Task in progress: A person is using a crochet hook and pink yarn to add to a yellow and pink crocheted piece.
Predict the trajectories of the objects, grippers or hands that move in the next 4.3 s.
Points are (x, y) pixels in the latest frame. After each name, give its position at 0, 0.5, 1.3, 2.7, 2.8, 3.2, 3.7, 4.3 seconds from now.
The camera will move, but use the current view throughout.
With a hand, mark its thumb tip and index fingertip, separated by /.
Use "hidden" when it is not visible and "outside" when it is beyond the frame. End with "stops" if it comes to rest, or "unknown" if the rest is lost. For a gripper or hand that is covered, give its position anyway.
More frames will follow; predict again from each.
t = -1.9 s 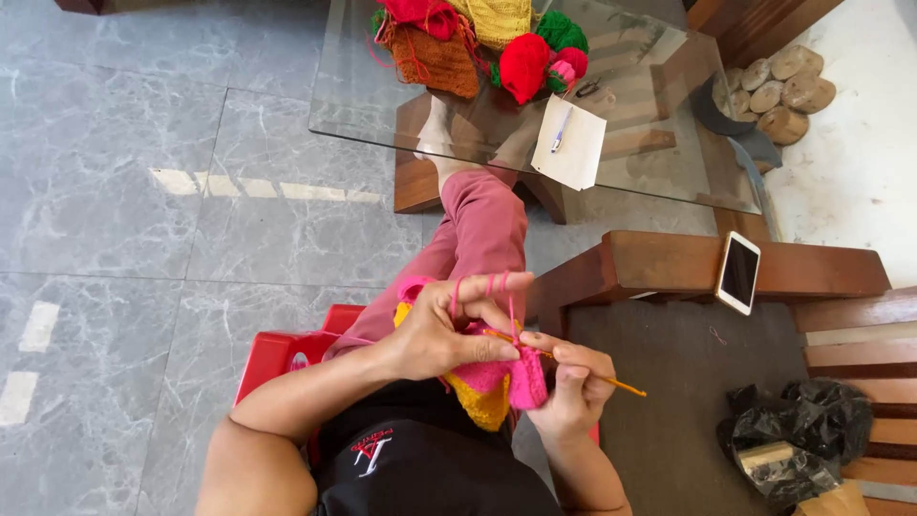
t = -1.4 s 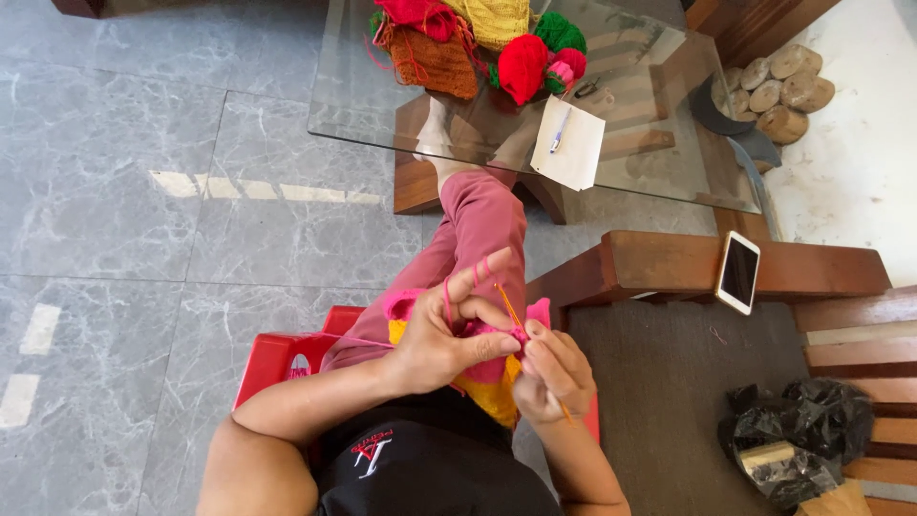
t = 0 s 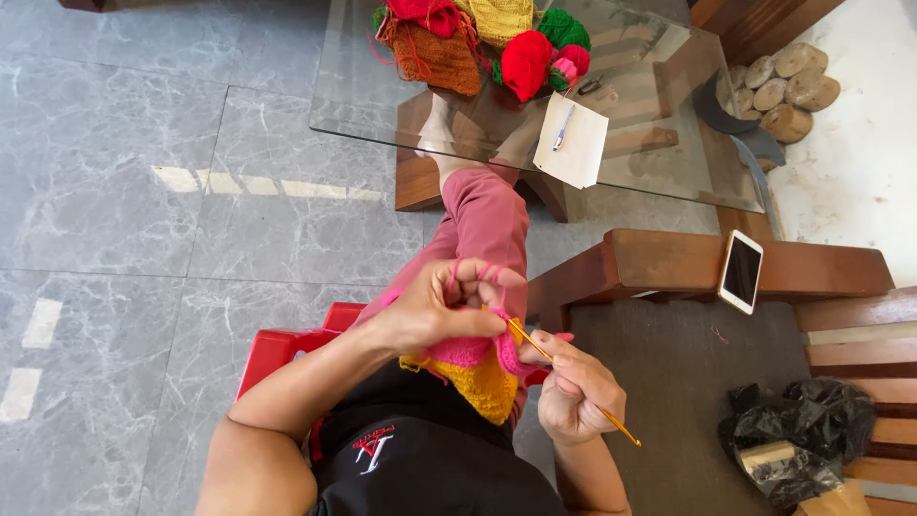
orange crochet hook: (573, 378) (575, 387) (575, 377) (577, 369) (585, 359) (581, 334) (577, 325) (580, 345)
left hand: (505, 328)/(520, 286) (481, 344)/(507, 307) (494, 336)/(519, 289) (476, 338)/(503, 300) (487, 336)/(510, 295) (515, 330)/(523, 287) (502, 321)/(514, 287) (523, 344)/(509, 227)
right hand: (574, 372)/(565, 367) (575, 392)/(565, 375) (572, 376)/(557, 361) (588, 378)/(572, 364) (594, 363)/(578, 352) (594, 338)/(581, 328) (598, 323)/(575, 320) (586, 352)/(577, 339)

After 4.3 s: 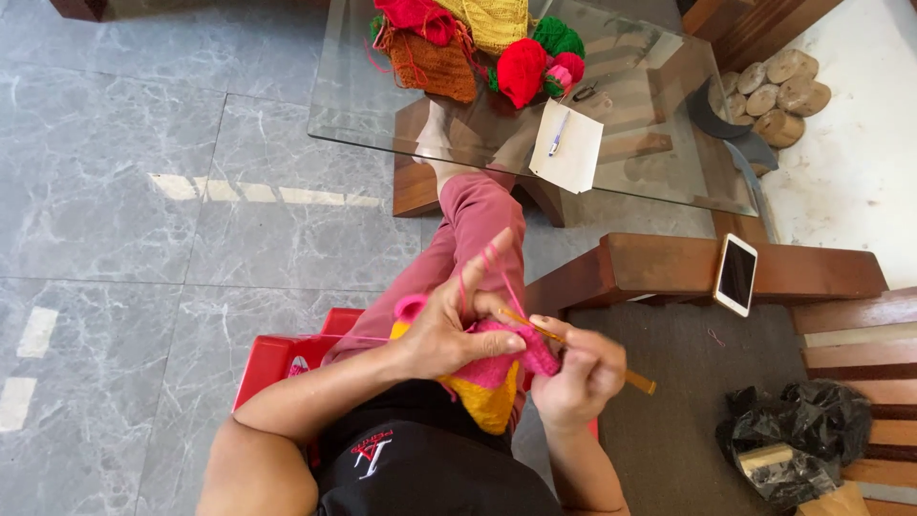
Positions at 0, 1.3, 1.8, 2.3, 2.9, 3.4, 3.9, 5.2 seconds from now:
orange crochet hook: (576, 348) (575, 392) (551, 335) (567, 358) (585, 339) (544, 380) (547, 362) (527, 345)
left hand: (519, 347)/(505, 233) (480, 340)/(518, 271) (523, 363)/(525, 262) (521, 346)/(535, 275) (513, 343)/(531, 294) (501, 316)/(516, 290) (505, 332)/(514, 295) (517, 345)/(510, 255)
right hand: (582, 355)/(574, 343) (578, 399)/(563, 386) (564, 340)/(542, 331) (562, 365)/(555, 351) (619, 340)/(590, 337) (531, 379)/(525, 363) (547, 362)/(542, 349) (511, 345)/(520, 335)

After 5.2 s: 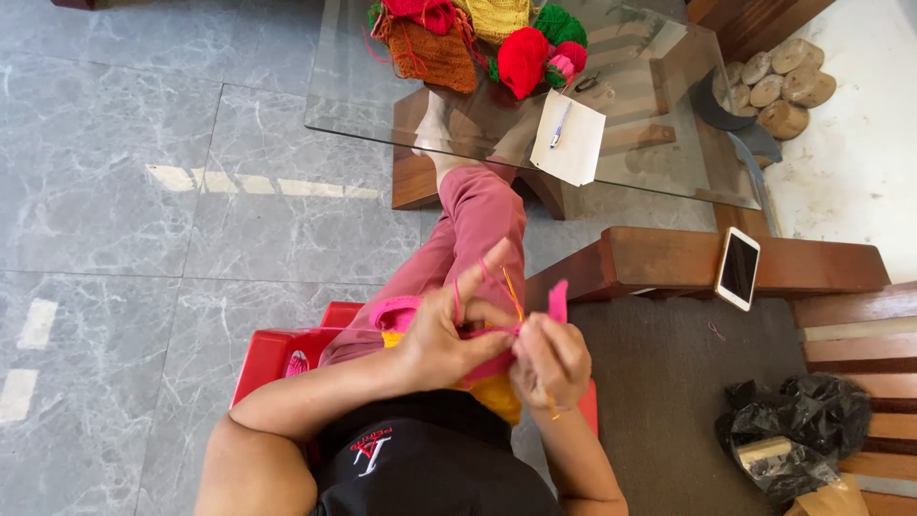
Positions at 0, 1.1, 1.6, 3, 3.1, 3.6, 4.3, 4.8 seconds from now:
orange crochet hook: (530, 341) (588, 349) (586, 326) (528, 345) (525, 341) (578, 377) (573, 394) (572, 386)
pink and yellow crocheted piece: (484, 365) (473, 366) (493, 355) (481, 369) (476, 371) (468, 368) (460, 375) (457, 375)
left hand: (519, 341)/(514, 251) (499, 322)/(522, 274) (497, 326)/(486, 316) (512, 354)/(489, 232) (513, 357)/(492, 226) (494, 348)/(515, 242) (479, 349)/(525, 277) (470, 343)/(519, 297)
right hand: (514, 341)/(523, 331) (596, 342)/(584, 341) (609, 316)/(586, 319) (515, 366)/(520, 353) (525, 365)/(517, 349) (585, 380)/(574, 371) (580, 403)/(570, 388) (598, 399)/(563, 375)

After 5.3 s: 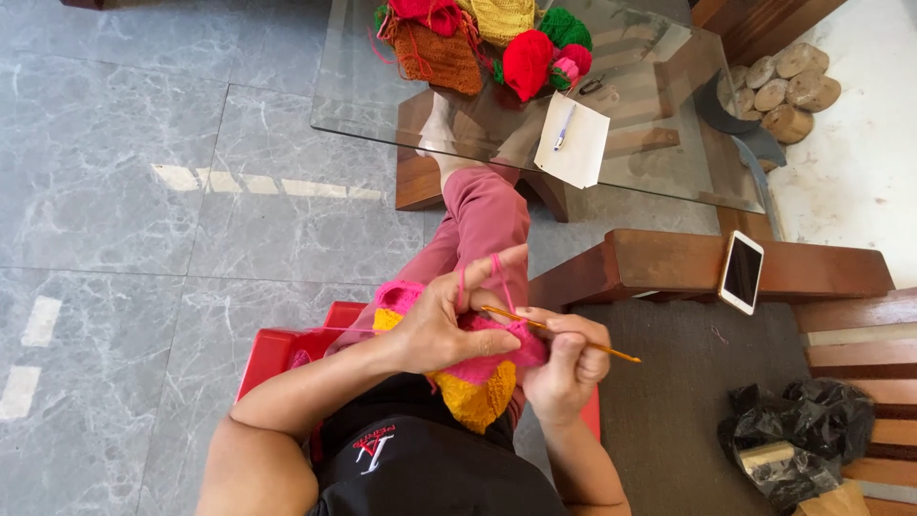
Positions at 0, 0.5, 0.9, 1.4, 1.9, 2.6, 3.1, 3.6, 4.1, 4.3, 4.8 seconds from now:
orange crochet hook: (560, 333) (571, 333) (583, 353) (582, 369) (519, 338) (584, 355) (567, 331) (577, 351) (538, 353) (537, 353) (592, 373)
pink and yellow crocheted piece: (473, 365) (480, 361) (479, 364) (482, 363) (478, 358) (482, 364) (499, 360) (515, 360) (498, 357) (492, 360) (494, 365)
left hand: (523, 356)/(528, 248) (515, 347)/(529, 271) (512, 345)/(531, 289) (501, 330)/(528, 293) (500, 326)/(510, 258) (506, 333)/(510, 306) (504, 319)/(510, 252) (481, 387)/(533, 295) (519, 327)/(516, 257) (516, 330)/(519, 260) (512, 326)/(520, 275)
right hand: (578, 338)/(552, 332) (602, 337)/(577, 324) (614, 361)/(587, 354) (579, 369)/(570, 354) (514, 353)/(513, 344) (600, 350)/(573, 353) (589, 324)/(568, 328) (599, 345)/(580, 345) (531, 357)/(537, 343) (534, 362)/(537, 349) (596, 381)/(590, 358)

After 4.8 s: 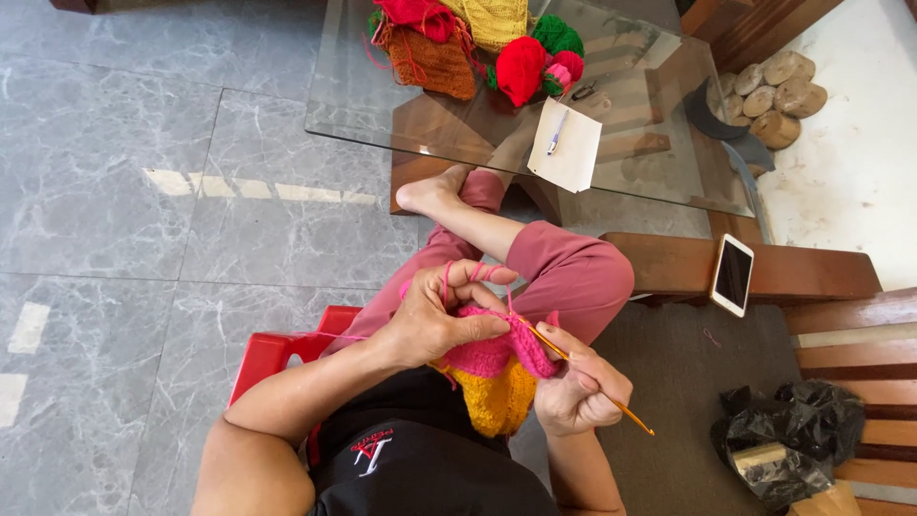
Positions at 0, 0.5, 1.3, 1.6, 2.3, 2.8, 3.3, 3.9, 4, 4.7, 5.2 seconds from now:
orange crochet hook: (585, 374) (592, 376) (588, 348) (574, 357) (553, 356) (588, 374) (577, 379) (578, 376) (580, 368) (585, 355) (593, 359)
pink and yellow crocheted piece: (489, 367) (485, 371) (498, 365) (492, 378) (486, 376) (480, 369) (469, 376) (465, 375) (469, 373) stops
left hand: (506, 328)/(514, 278) (501, 333)/(502, 300) (464, 297)/(475, 328) (520, 376)/(494, 227) (511, 358)/(490, 227) (499, 336)/(516, 245) (485, 350)/(527, 277) (479, 341)/(519, 286) (488, 334)/(519, 283) (500, 325)/(514, 278) (504, 334)/(523, 279)
right hand: (589, 382)/(583, 360) (604, 367)/(595, 362) (611, 340)/(592, 344) (592, 359)/(573, 353) (556, 364)/(546, 350) (587, 376)/(584, 363) (581, 385)/(568, 367) (587, 383)/(578, 370) (589, 375)/(574, 358) (598, 357)/(582, 348) (602, 361)/(587, 350)

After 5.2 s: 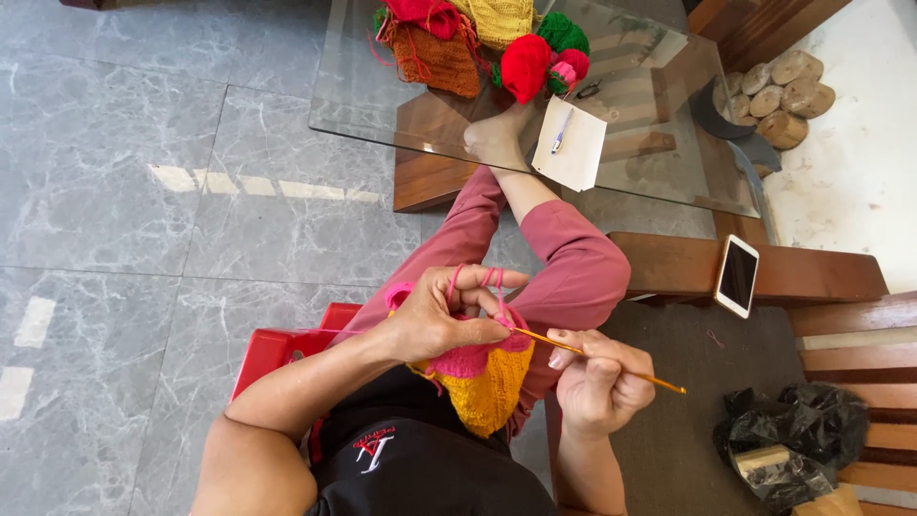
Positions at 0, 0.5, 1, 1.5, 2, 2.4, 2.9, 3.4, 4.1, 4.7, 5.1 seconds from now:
orange crochet hook: (596, 360) (588, 364) (582, 330) (599, 359) (593, 358) (577, 349) (563, 323) (548, 300) (586, 316) stops
left hand: (507, 333)/(526, 278) (508, 330)/(517, 282) (509, 333)/(523, 280) (511, 322)/(513, 302) (511, 320)/(513, 306) (508, 308)/(511, 292) (503, 305)/(503, 245) (505, 305)/(484, 212) (503, 305)/(502, 280) stops
right hand: (605, 362)/(590, 350) (597, 361)/(586, 355) (598, 332)/(580, 329) (605, 361)/(592, 348) (591, 359)/(586, 343) (576, 346)/(554, 319) (566, 323)/(559, 313) (555, 295)/(538, 303) (596, 316)/(578, 311) stops

